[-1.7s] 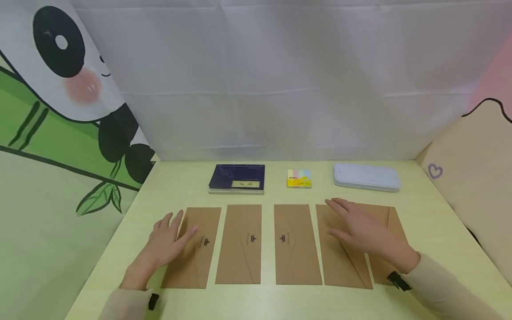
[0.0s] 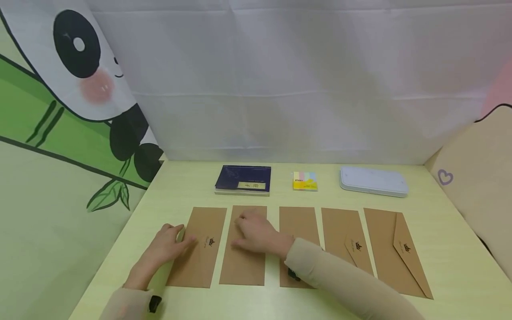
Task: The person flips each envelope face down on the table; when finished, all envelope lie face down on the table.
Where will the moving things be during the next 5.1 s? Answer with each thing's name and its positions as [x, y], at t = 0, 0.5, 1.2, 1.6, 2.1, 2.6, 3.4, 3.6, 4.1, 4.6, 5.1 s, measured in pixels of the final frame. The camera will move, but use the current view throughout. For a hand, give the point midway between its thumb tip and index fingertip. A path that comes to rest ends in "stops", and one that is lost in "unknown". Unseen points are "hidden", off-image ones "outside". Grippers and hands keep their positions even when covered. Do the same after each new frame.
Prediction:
left hand: [182, 232] [180, 237] [181, 239] [180, 240] [181, 238] [180, 237] [175, 231] [175, 230] [179, 223] [187, 219] [200, 222]
right hand: [228, 234] [218, 241] [214, 247] [215, 250] [215, 250] [215, 251] [216, 251] [216, 249] [212, 249] [200, 237] [197, 229]

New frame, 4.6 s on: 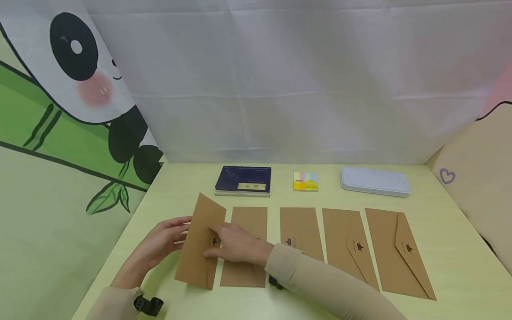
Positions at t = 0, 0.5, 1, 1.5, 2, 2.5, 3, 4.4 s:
left hand: [186, 221] [200, 224] [204, 228] [201, 226] [195, 230] [186, 236] stops
right hand: [200, 239] [197, 231] [196, 225] [198, 222] [201, 225] [206, 240] [212, 252] [211, 252]

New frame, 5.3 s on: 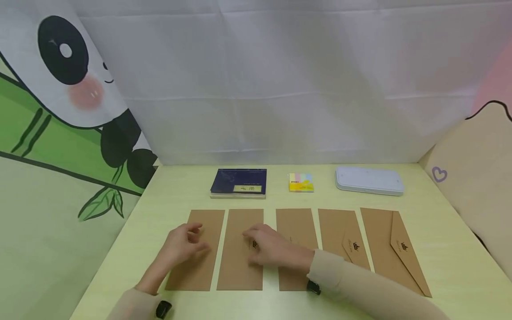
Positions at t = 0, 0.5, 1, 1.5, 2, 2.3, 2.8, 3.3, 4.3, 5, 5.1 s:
left hand: [199, 234] [213, 240] [219, 246] [221, 246] [219, 244] [221, 242] [223, 241] [227, 241] [223, 241] [222, 246] [223, 246]
right hand: [239, 246] [253, 244] [257, 245] stops

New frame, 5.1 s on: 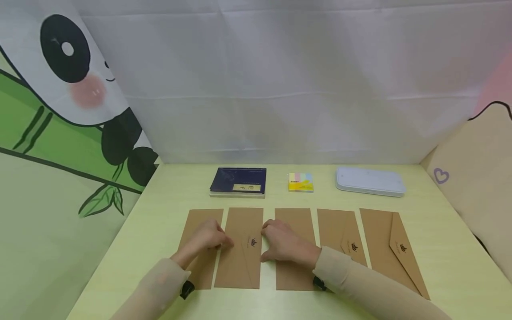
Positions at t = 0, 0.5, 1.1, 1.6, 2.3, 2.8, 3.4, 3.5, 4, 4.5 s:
left hand: [221, 244] [220, 240] [218, 235] [220, 230] [234, 225] [241, 228] [241, 226] [240, 227] [238, 231] [232, 239]
right hand: [255, 247] [254, 247] [254, 247] [251, 244] [239, 231] [240, 228] [244, 226] [244, 226] [248, 229] [254, 236]

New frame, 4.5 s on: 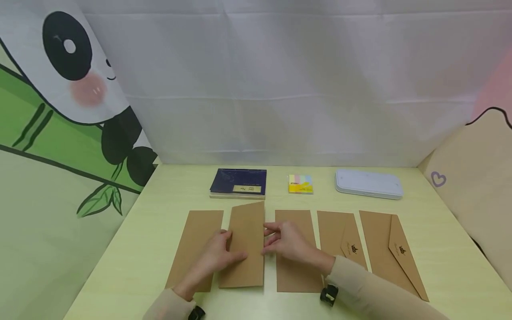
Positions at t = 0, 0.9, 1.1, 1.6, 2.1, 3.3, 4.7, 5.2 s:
left hand: [233, 240] [234, 251] [233, 252] [240, 240] [257, 242] [270, 245] stops
right hand: [255, 237] [256, 246] [256, 246] [267, 243] [285, 238] [300, 236] [303, 230] [304, 229]

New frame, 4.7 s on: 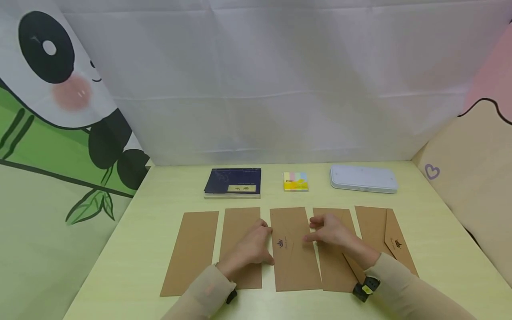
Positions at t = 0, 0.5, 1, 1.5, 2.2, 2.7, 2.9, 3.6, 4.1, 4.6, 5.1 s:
brown paper envelope: [294, 248] [294, 248] [294, 247] [293, 245] [289, 243] [287, 241] [286, 240] [286, 239] [288, 243] stops
left hand: [266, 246] [266, 247] [266, 247] [267, 245] [281, 225] [281, 216] [280, 214] [271, 214] [267, 226] [267, 246] [268, 246]
right hand: [299, 229] [300, 227] [300, 228] [302, 222] [287, 231] [280, 231] [280, 230] [283, 231] [289, 235] [291, 239] [291, 240]

